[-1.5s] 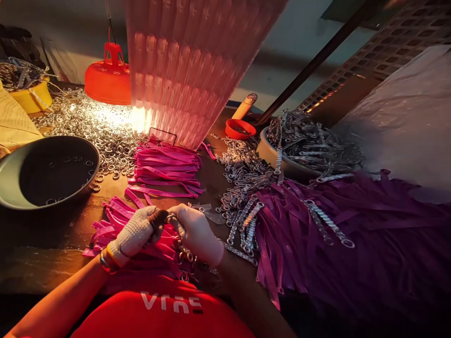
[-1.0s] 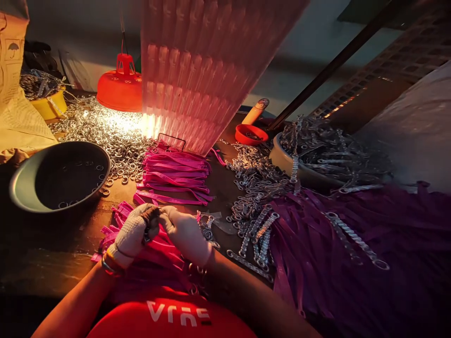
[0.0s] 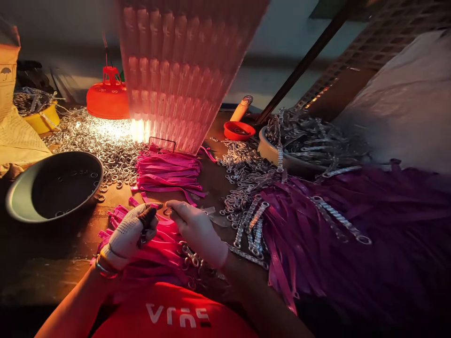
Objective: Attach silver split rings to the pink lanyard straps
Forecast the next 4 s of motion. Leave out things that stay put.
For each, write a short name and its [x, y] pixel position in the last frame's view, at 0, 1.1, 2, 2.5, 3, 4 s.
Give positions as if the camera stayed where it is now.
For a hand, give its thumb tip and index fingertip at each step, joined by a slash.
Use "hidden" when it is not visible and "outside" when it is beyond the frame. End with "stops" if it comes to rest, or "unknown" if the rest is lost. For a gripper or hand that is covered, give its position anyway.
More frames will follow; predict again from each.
handful of silver rings: [144, 235] hidden hidden hidden [157, 234] [163, 256]
pink lanyard strap: [154, 210] [173, 235] [173, 234] [165, 222] hidden hidden
silver split ring with clasp: [167, 211] [178, 225] [185, 252] [193, 239] hidden hidden
left hand: [155, 209]/[154, 218] [172, 238]/[174, 240] [180, 261]/[186, 266] [138, 224]/[149, 216] [166, 215]/[176, 214] [182, 231]/[185, 235]
right hand: [171, 213]/[164, 206] [184, 226]/[180, 223] [180, 255]/[191, 248] [181, 244]/[193, 240] [226, 195]/[233, 195] [225, 216]/[217, 208]

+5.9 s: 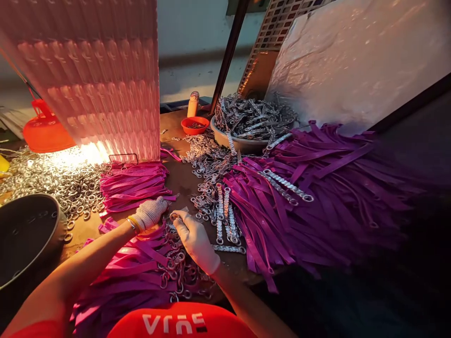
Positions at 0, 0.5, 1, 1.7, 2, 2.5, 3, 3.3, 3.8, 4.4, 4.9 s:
handful of silver rings: hidden [131, 265] [126, 267] [119, 268] [116, 269] [122, 295] [118, 301] [118, 284] [110, 277] hidden hidden
pink lanyard strap: [149, 233] [143, 254] [132, 245] [129, 245] hidden hidden hidden hidden hidden hidden hidden
pink lanyard strap: hidden hidden hidden hidden hidden hidden hidden hidden [122, 209] [126, 270] [124, 300]
silver split ring with clasp: [173, 217] [146, 240] [143, 247] [156, 254] hidden hidden hidden hidden hidden hidden hidden
silver split ring with clasp: hidden hidden hidden hidden [198, 207] [155, 244] [134, 265] [131, 256] [123, 213] hidden hidden
left hand: [167, 211]/[163, 209] [143, 235]/[140, 252] [140, 255]/[142, 264] [98, 264]/[114, 250] [122, 235]/[137, 240] [133, 256]/[139, 271] [130, 265]/[131, 282] [128, 252]/[126, 264] [119, 250]/[124, 239] [112, 249]/[119, 246] [133, 248]/[135, 239]
right hand: [177, 220]/[171, 216] [154, 242]/[149, 239] [148, 258]/[145, 241] [151, 258]/[161, 247] [202, 208]/[200, 205] [159, 242]/[153, 239] [137, 264]/[138, 267] [130, 263]/[141, 264] [124, 213]/[129, 211] outside outside

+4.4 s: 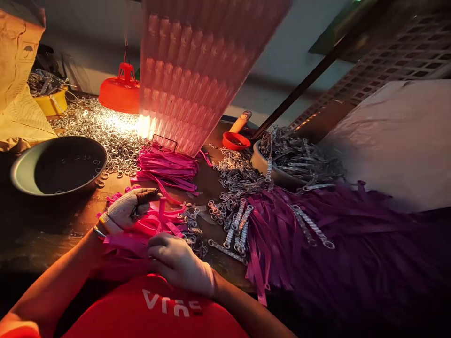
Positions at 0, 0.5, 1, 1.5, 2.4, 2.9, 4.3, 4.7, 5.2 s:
pink lanyard strap: [159, 218] [145, 240] [147, 250] [153, 243] [168, 234] [168, 240] hidden hidden hidden
silver split ring with clasp: hidden hidden hidden [194, 229] [181, 224] [181, 228] hidden hidden hidden
silver split ring with clasp: hidden hidden hidden hidden hidden hidden [177, 215] [170, 214] [160, 195]
left hand: [155, 198]/[158, 199] [162, 208]/[163, 203] [170, 222]/[176, 217] [176, 228]/[181, 224] [180, 232]/[183, 234] [177, 236]/[182, 239] [176, 222]/[176, 205] [173, 215]/[168, 225] [153, 195]/[153, 206]
right hand: [147, 264]/[146, 262] [135, 275]/[135, 271] [172, 252]/[164, 249] [198, 230]/[190, 223] [184, 230]/[181, 219] [182, 238]/[186, 235] [175, 218]/[171, 208] [175, 218]/[171, 216] [161, 193]/[161, 198]

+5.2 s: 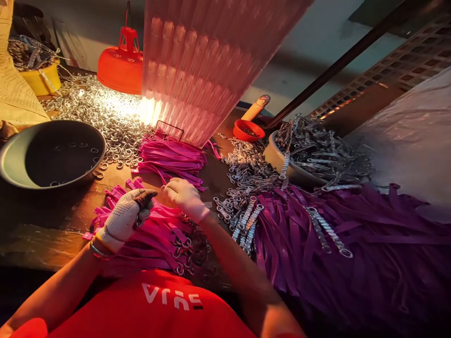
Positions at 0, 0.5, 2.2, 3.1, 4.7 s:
handful of silver rings: [140, 217] [136, 211] hidden hidden [156, 233]
pink lanyard strap: [159, 176] [158, 200] [173, 231] [153, 214] hidden
silver split ring with clasp: [162, 190] hidden [186, 226] [190, 236] hidden
left hand: [155, 193]/[154, 204] [147, 185]/[146, 190] [182, 231]/[179, 238] unknown
right hand: [164, 188]/[164, 193] [166, 208]/[164, 215] [184, 230]/[182, 214] [181, 244]/[197, 240] [184, 212]/[179, 198]

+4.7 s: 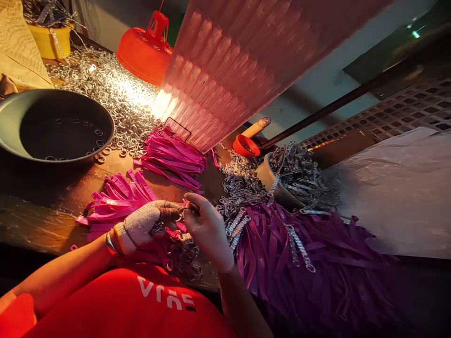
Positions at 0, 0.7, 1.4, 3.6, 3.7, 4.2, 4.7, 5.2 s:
pink lanyard strap: hidden hidden hidden [182, 190] [177, 192] [177, 207] hidden hidden
silver split ring with clasp: [185, 210] [183, 209] [182, 200] [185, 204] [184, 205] hidden hidden hidden
right hand: [189, 210]/[186, 196] [181, 209]/[177, 201] [185, 203]/[179, 193] [191, 209]/[189, 199] [184, 213]/[186, 201] [174, 217]/[176, 213] [214, 202]/[215, 202] [218, 205]/[215, 203]

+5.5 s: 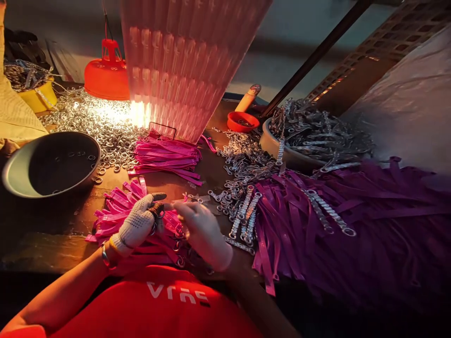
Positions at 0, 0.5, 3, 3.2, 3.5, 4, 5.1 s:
handful of silver rings: [156, 222] [154, 236] hidden hidden hidden hidden hidden
pink lanyard strap: hidden hidden [194, 170] [186, 197] [160, 202] [167, 251] [170, 258]
silver split ring with clasp: [171, 207] [175, 207] hidden hidden [159, 227] [169, 217] [174, 230]
left hand: [166, 205]/[167, 197] [174, 215]/[175, 222] [186, 192]/[195, 193] [166, 199]/[168, 191] [157, 190]/[164, 194] [162, 213]/[164, 219] [177, 235]/[174, 242]
right hand: [185, 213]/[175, 206] [177, 206]/[177, 198] [197, 168]/[183, 179] [192, 178]/[178, 195] [162, 226]/[168, 242] [174, 219]/[167, 212] [174, 237]/[180, 233]

